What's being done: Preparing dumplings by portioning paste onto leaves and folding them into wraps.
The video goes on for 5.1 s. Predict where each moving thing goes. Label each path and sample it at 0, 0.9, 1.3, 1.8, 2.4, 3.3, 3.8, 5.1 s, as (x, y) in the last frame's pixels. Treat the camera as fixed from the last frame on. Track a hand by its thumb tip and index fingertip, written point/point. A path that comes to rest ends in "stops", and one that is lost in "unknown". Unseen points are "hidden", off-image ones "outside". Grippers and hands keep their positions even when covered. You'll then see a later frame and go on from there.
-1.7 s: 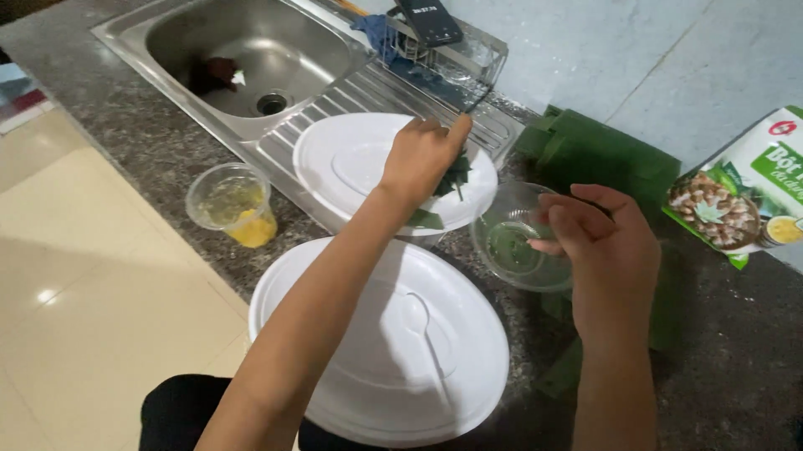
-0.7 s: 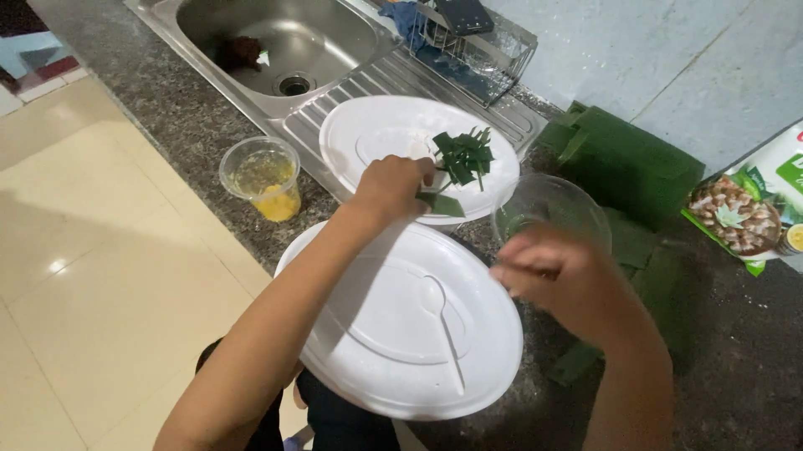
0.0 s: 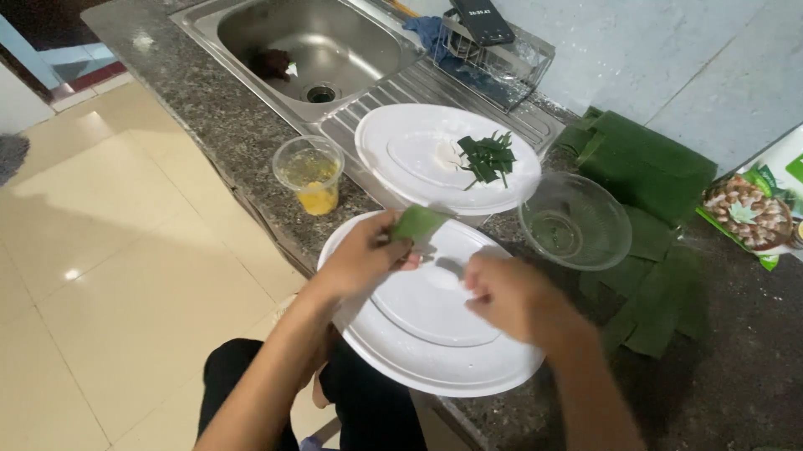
small green banana leaf piece: (415, 224) (406, 270) (405, 283) (405, 284) (404, 286) (407, 284) (410, 290) (414, 284)
white plastic spoon: (462, 284) (602, 212) (451, 281) (447, 281) (444, 283) (451, 284) (439, 282) (473, 160)
left hand: (410, 246)/(421, 230) (392, 269)/(394, 253) (392, 280)/(391, 256) (391, 282)/(389, 272) (388, 282)/(387, 273) (390, 283)/(390, 273) (388, 282)/(388, 273) (394, 214)/(393, 218)
right hand: (474, 310)/(469, 293) (605, 218)/(601, 208) (463, 278)/(452, 276) (448, 282)/(443, 275) (446, 277)/(442, 273) (454, 283)/(453, 276) (441, 278)/(440, 275) (499, 182)/(480, 158)

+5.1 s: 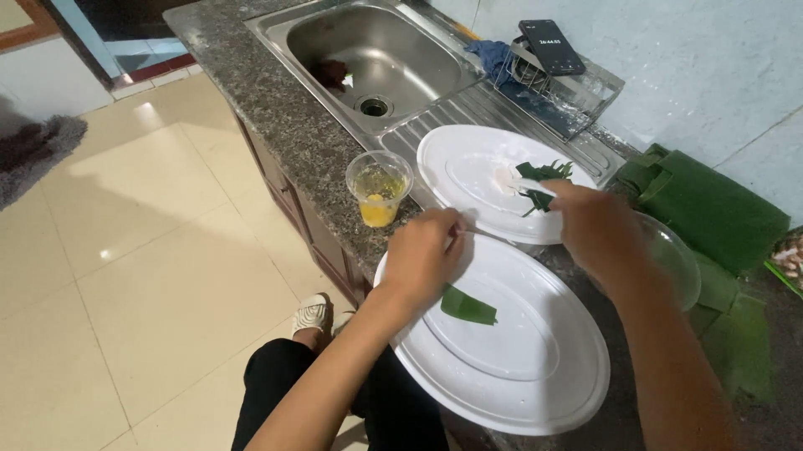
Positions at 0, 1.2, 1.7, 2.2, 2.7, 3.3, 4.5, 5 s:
white plastic spoon: (542, 189) (528, 180) (523, 180) (522, 182) (520, 185) (545, 197) (530, 330) (530, 330)
small piece of white dough: hidden hidden hidden hidden hidden (497, 188) (506, 285) (510, 288)
left hand: (458, 235)/(456, 239) (477, 196)/(480, 184) (477, 196)/(480, 183) (476, 193)/(483, 183) (485, 197)/(487, 181) (490, 198)/(493, 182) (505, 297)/(497, 244) (511, 296)/(503, 246)
right hand: (567, 214)/(547, 187) (555, 202)/(539, 192) (557, 199)/(534, 188) (556, 200)/(532, 191) (543, 202)/(527, 199) (561, 202)/(550, 204) (492, 291)/(487, 278) (499, 298)/(496, 273)

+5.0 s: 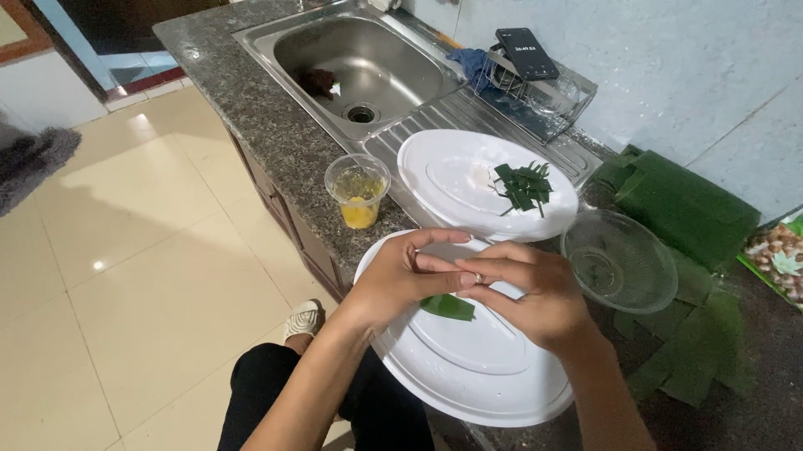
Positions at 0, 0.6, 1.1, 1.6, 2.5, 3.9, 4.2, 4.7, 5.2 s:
small piece of white dough: (478, 278) (486, 279) (485, 268) (473, 262) (484, 281) hidden hidden hidden (485, 278)
left hand: (477, 285)/(473, 239) (485, 286)/(480, 254) (484, 275)/(476, 246) (473, 272)/(476, 256) (484, 286)/(478, 245) (496, 297)/(483, 240) (499, 302)/(491, 240) (493, 303)/(485, 239) (488, 289)/(483, 243)
right hand: (468, 289)/(462, 264) (486, 280)/(485, 273) (485, 272)/(483, 257) (479, 270)/(474, 258) (479, 290)/(473, 267) (483, 277)/(477, 270) (481, 285)/(479, 274) (478, 286)/(474, 279) (492, 284)/(489, 268)

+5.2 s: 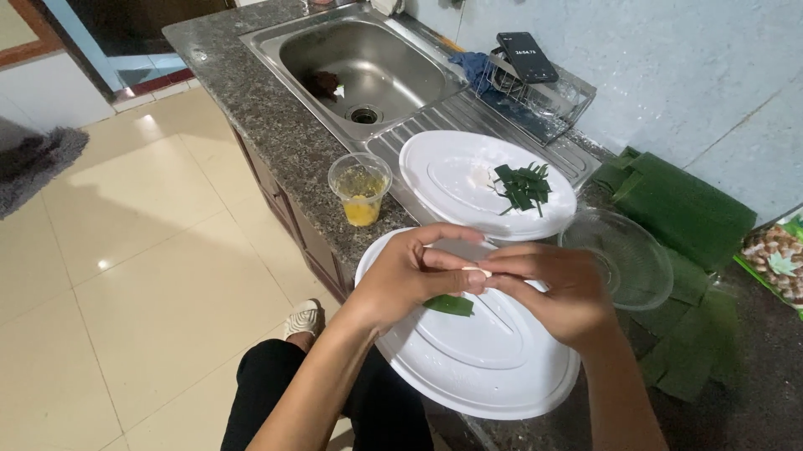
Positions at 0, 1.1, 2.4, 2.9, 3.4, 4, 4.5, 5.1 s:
left hand: (484, 282)/(481, 238) (476, 269)/(468, 229) (481, 286)/(474, 236) (486, 295)/(487, 223) (488, 285)/(479, 226) (488, 288)/(478, 228) (496, 291)/(487, 235) (499, 294)/(489, 242)
right hand: (488, 277)/(486, 262) (479, 276)/(477, 237) (472, 298)/(463, 259) (480, 288)/(470, 267) (479, 276)/(474, 259) (476, 275)/(471, 259) (480, 275)/(476, 266) (487, 274)/(479, 267)

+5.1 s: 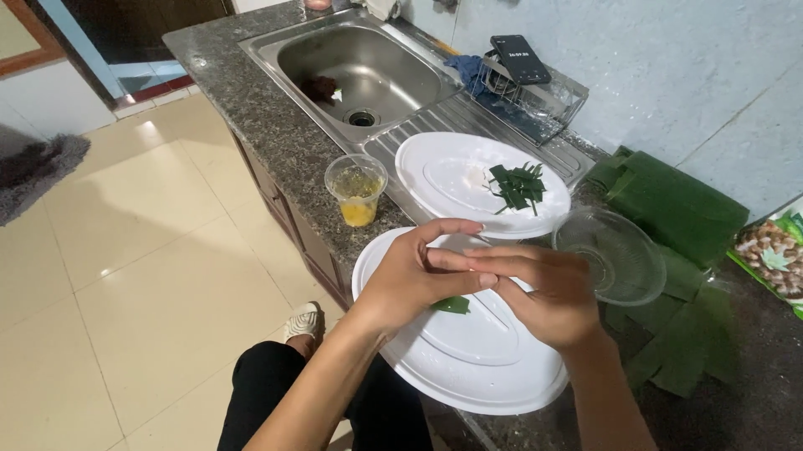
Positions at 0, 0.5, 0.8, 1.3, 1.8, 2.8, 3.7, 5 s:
small piece of white dough: hidden hidden (488, 267) (486, 261) (474, 255) (474, 237) hidden (482, 261)
left hand: (492, 290)/(483, 240) (492, 282)/(480, 228) (485, 274)/(473, 229) (479, 271)/(471, 232) (474, 266)/(470, 246) (485, 251)/(480, 234) (492, 273)/(477, 237) (478, 267)/(472, 240)
right hand: (481, 271)/(473, 264) (483, 265)/(478, 258) (477, 273)/(476, 255) (476, 267)/(475, 251) (483, 266)/(486, 246) (482, 252)/(487, 232) (482, 265)/(478, 256) (481, 264)/(478, 253)

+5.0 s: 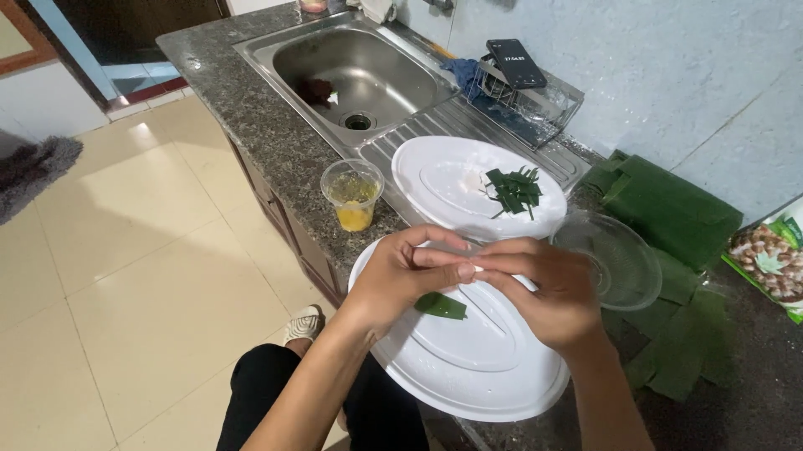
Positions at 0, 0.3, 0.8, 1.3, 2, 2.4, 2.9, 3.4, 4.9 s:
small piece of white dough: (478, 268) (476, 260) (466, 252) (482, 263) hidden hidden hidden (470, 263) hidden
left hand: (474, 274)/(468, 246) (474, 269)/(470, 253) (469, 271)/(472, 250) (475, 271)/(468, 235) (490, 286)/(473, 241) (490, 288)/(477, 242) (486, 286)/(475, 243) (466, 268)/(458, 247) (476, 289)/(463, 239)
right hand: (478, 271)/(475, 261) (481, 267)/(479, 253) (481, 258)/(481, 249) (474, 274)/(475, 244) (476, 276)/(475, 262) (477, 275)/(473, 267) (473, 273)/(470, 260) (473, 271)/(475, 252) (467, 276)/(462, 266)

